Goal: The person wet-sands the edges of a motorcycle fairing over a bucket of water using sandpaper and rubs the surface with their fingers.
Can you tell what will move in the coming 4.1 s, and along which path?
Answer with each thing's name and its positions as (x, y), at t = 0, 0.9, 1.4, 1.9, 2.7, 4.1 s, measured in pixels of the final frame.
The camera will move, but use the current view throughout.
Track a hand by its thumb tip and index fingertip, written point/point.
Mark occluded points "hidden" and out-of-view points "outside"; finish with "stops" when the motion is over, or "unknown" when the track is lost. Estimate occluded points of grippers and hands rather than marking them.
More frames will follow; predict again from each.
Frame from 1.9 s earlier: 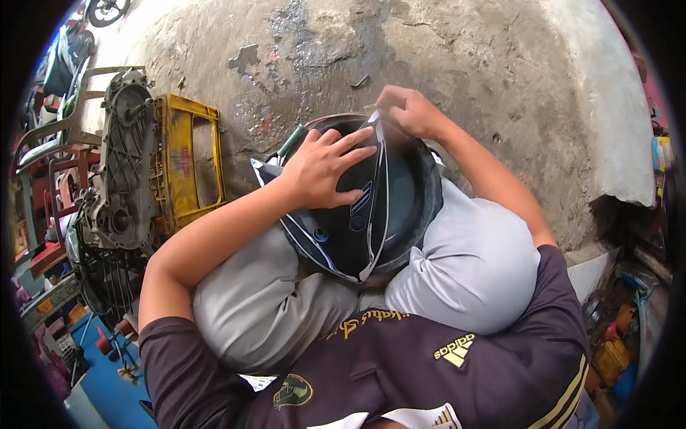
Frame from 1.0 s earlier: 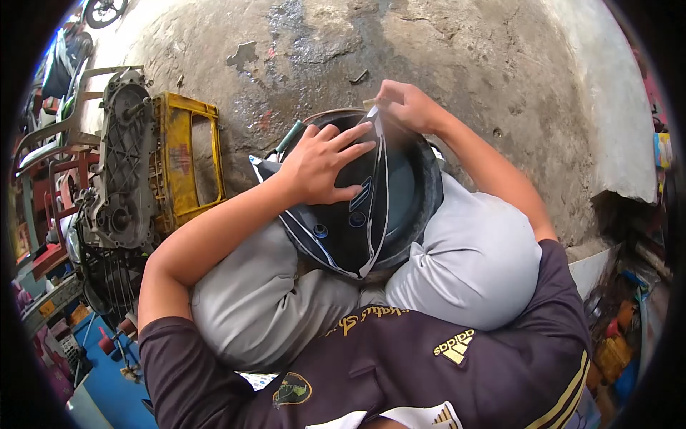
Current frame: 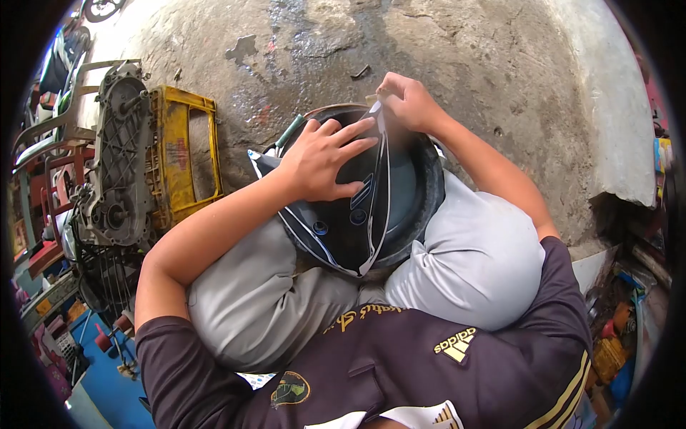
black triangular motorcycle fairing: (332, 192) (332, 192) (332, 192) (330, 193) (335, 203) (310, 232)
small dark piece of sandpaper: (382, 93) (381, 93) (382, 93) (394, 84) (484, 102) (469, 169)
right hand: (382, 96)/(382, 93) (384, 96)/(382, 90) (382, 93)/(384, 93) (391, 88)/(390, 84) (477, 105)/(474, 101) (471, 181)/(469, 169)

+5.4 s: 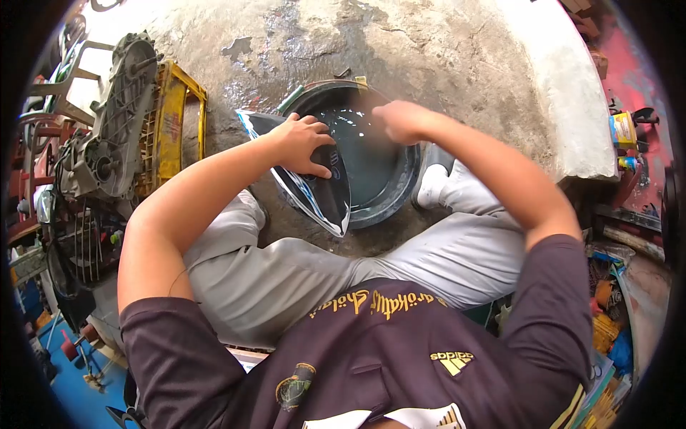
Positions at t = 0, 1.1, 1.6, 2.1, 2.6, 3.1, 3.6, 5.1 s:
black triangular motorcycle fairing: (312, 172) (311, 171) (335, 156) (332, 154) (326, 155) (322, 153) (323, 152) (332, 151)
small dark piece of sandpaper: hidden (428, 145) (432, 137) (422, 130) (412, 88) (398, 95) (397, 95) hidden
left hand: (324, 177)/(331, 142) (297, 175)/(335, 133) (302, 171)/(360, 145) (325, 159)/(362, 121) (334, 170)/(366, 136) stops
right hand: (392, 129)/(382, 125) (433, 151)/(425, 145) (438, 147)/(432, 139) (427, 136)/(422, 131) (408, 92)/(409, 90) (395, 95)/(395, 94) (394, 94)/(394, 96) (393, 93)/(400, 95)

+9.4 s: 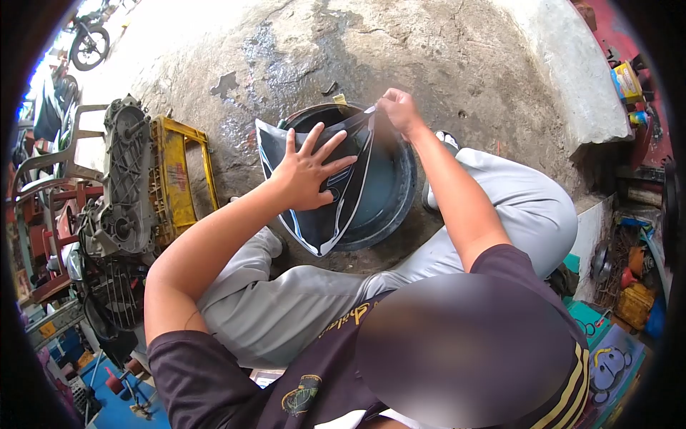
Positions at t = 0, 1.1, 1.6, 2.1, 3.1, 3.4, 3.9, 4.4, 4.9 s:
right hand: (374, 103)/(377, 105) (374, 101)/(379, 104) (375, 99)/(380, 102) (375, 100)/(379, 104) (375, 102)/(377, 103) (376, 102)/(378, 103) (374, 103)/(377, 105) (374, 102)/(377, 104) (384, 94)/(390, 95)

